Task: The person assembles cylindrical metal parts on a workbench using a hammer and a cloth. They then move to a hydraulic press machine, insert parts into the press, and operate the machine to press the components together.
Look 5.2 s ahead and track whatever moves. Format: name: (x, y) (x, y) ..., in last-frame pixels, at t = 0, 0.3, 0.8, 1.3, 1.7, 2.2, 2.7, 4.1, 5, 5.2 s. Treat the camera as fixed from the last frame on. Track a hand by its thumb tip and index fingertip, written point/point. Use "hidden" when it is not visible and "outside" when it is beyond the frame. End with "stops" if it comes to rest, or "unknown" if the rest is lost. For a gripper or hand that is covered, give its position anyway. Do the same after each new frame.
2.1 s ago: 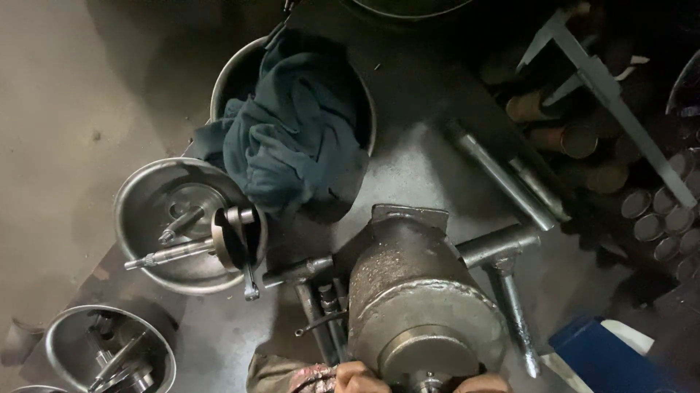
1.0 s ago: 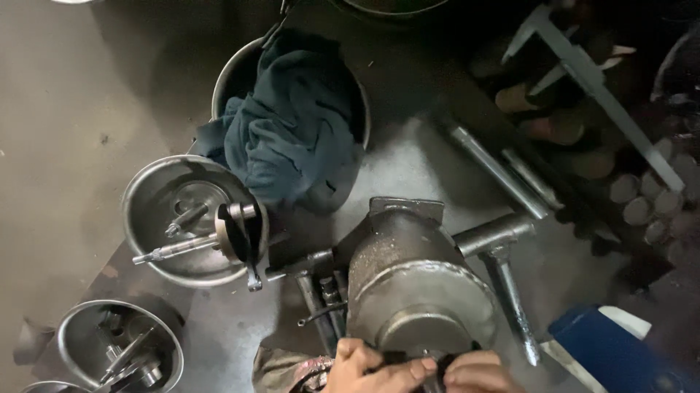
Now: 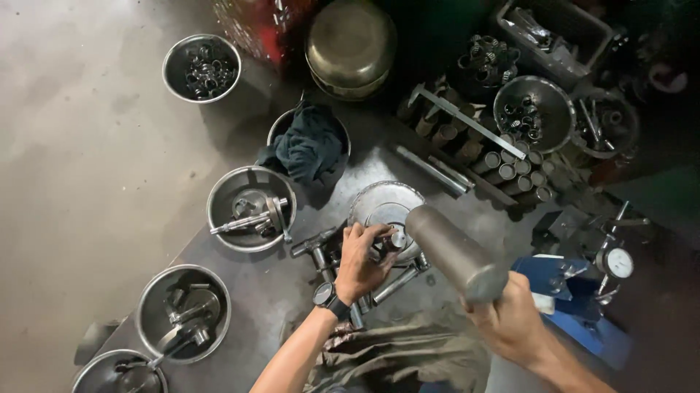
steel T-shaped hammer: (465, 264) (436, 256) (430, 258) (432, 260) (575, 331) (476, 238) (446, 207) stops
dark teal cloth: (306, 145) (306, 145) (306, 145) (306, 145) (306, 145) (306, 145) (306, 145) (459, 228) (465, 252) (462, 262)
crankshaft half with crank pin: (390, 227) (390, 224) (391, 225) (391, 229) (393, 232) (395, 232) (402, 214) hidden (396, 215) (396, 215)
left hand: (392, 253)/(390, 229) (391, 252)/(390, 225) (396, 253)/(399, 232) (393, 254)/(397, 232) (393, 258)/(400, 235) (403, 257)/(401, 235) (416, 237)/(404, 218) (449, 193)/(445, 207) (446, 232)/(444, 227) (458, 230)/(455, 220)
right hand: (459, 281)/(462, 294) (447, 274)/(448, 273) (443, 279)/(446, 274) (442, 274)/(444, 268) (531, 332)/(518, 295) (466, 242)/(472, 245) (450, 228)/(459, 216) (478, 249)/(488, 229) (492, 258)/(479, 248) (476, 272)/(467, 269)

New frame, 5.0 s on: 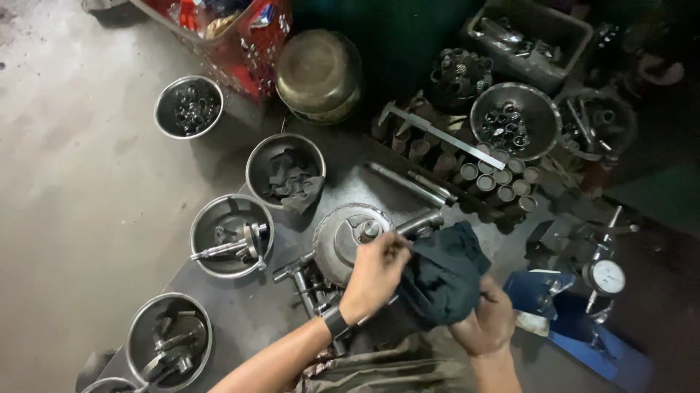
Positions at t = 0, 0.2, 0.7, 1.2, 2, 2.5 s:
dark teal cloth: (443, 273) (441, 283) (429, 254) (419, 256) (440, 260) (495, 271)
crankshaft half with crank pin: (359, 237) (359, 237) (359, 237) (355, 242) (404, 282) (323, 219)
left hand: (408, 255)/(408, 249) (415, 252)/(413, 242) (430, 309)/(434, 303) (329, 259)/(331, 252) (388, 297)/(380, 264) (299, 214)/(314, 182)
right hand: (465, 279)/(453, 268) (459, 294)/(448, 290) (425, 270)/(429, 237) (367, 235)/(382, 224) (429, 276)/(418, 272) (527, 272)/(521, 271)

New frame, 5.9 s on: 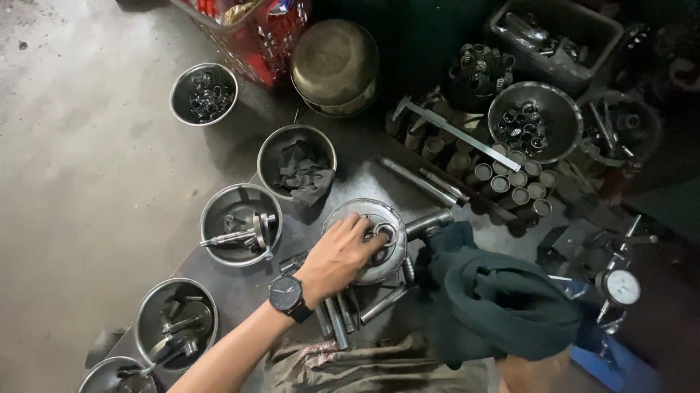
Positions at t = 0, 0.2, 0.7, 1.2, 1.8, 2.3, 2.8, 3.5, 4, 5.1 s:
dark teal cloth: (498, 297) (476, 279) (440, 247) (445, 267) (425, 284) (441, 290) (379, 238) (289, 162) (296, 163) (296, 163)
steel connecting rod: (377, 237) (350, 226) (378, 250) (365, 243) (348, 234) (301, 261) (238, 262) (236, 248) (372, 244) (413, 241)
left hand: (367, 252)/(384, 236) (367, 243)/(357, 215) (381, 273)/(378, 257) (409, 294)/(405, 278) (348, 246)/(346, 241) (309, 270)/(308, 253) (246, 266)/(255, 261) (194, 262)/(265, 248) (335, 270)/(375, 295) (396, 252)/(392, 218)
right hand: (529, 386)/(530, 366) (472, 289)/(494, 253) (406, 256)/(420, 230) (423, 302)/(415, 263) (453, 273)/(463, 239) (489, 293)/(493, 269) unknown

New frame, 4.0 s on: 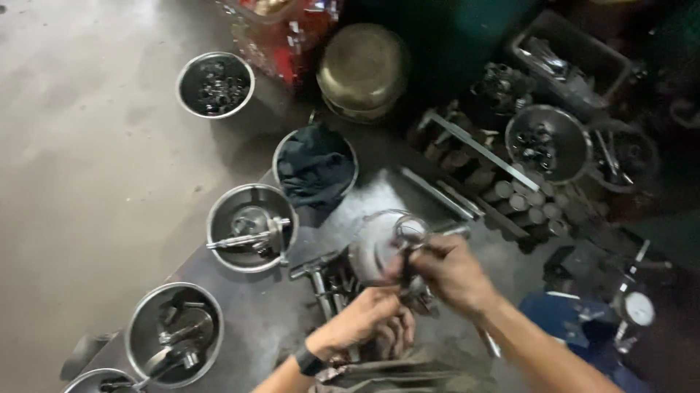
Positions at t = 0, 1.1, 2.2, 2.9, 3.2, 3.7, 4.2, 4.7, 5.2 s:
crankshaft half with crank pin: (396, 249) (409, 246) (404, 246) (345, 225) (387, 280) (362, 272) (338, 276) (311, 279) (280, 284)
steel connecting rod: (408, 257) (441, 254) (435, 253) (402, 244) (397, 247) hidden hidden hidden (353, 285)
left hand: (372, 282)/(408, 309) (424, 265)/(421, 230) (421, 263)/(420, 225) (291, 223)/(332, 197) (342, 261)/(357, 245) (303, 252)/(341, 247) (299, 256)/(340, 241) (310, 255)/(355, 253) (215, 264)/(256, 246)
right hand: (412, 255)/(396, 253) (442, 264)/(430, 232) (440, 266)/(427, 232) (436, 291)/(422, 244) (385, 216)/(361, 189) (340, 332)/(353, 315) (345, 301)/(316, 258) (312, 311)/(283, 267) (379, 317)/(362, 276)

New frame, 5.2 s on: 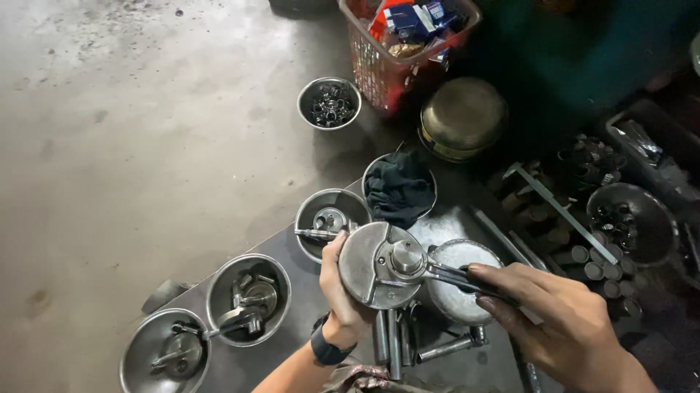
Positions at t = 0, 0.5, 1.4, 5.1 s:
crankshaft half with crank pin: (382, 265) (231, 161) (347, 228) hidden
steel connecting rod: (454, 277) (336, 93) (426, 191) hidden
left hand: (334, 235)/(368, 230) (136, 151)/(212, 119) (259, 184)/(316, 179) unknown
right hand: (478, 306)/(473, 267) (524, 258)/(530, 208) (489, 240)/(496, 192) unknown

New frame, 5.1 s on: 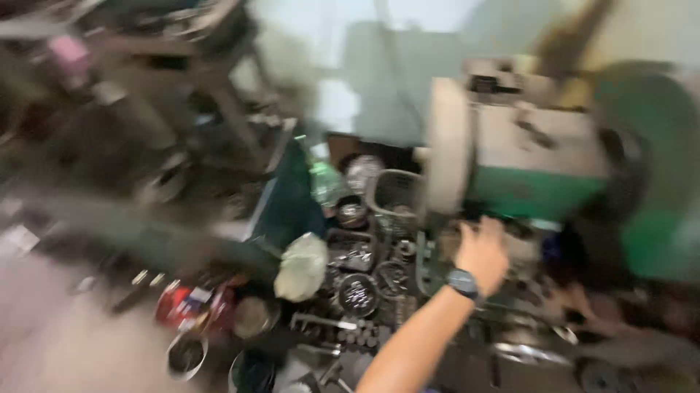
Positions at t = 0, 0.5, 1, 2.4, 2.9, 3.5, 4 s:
crankshaft half with crank pin: hidden hidden outside hidden outside outside (109, 294)
crankshaft half with pin hole: outside outside outside hidden hidden (1, 351) (99, 283)
left hand: (503, 258)/(508, 238) (377, 378)/(382, 360) outside unknown

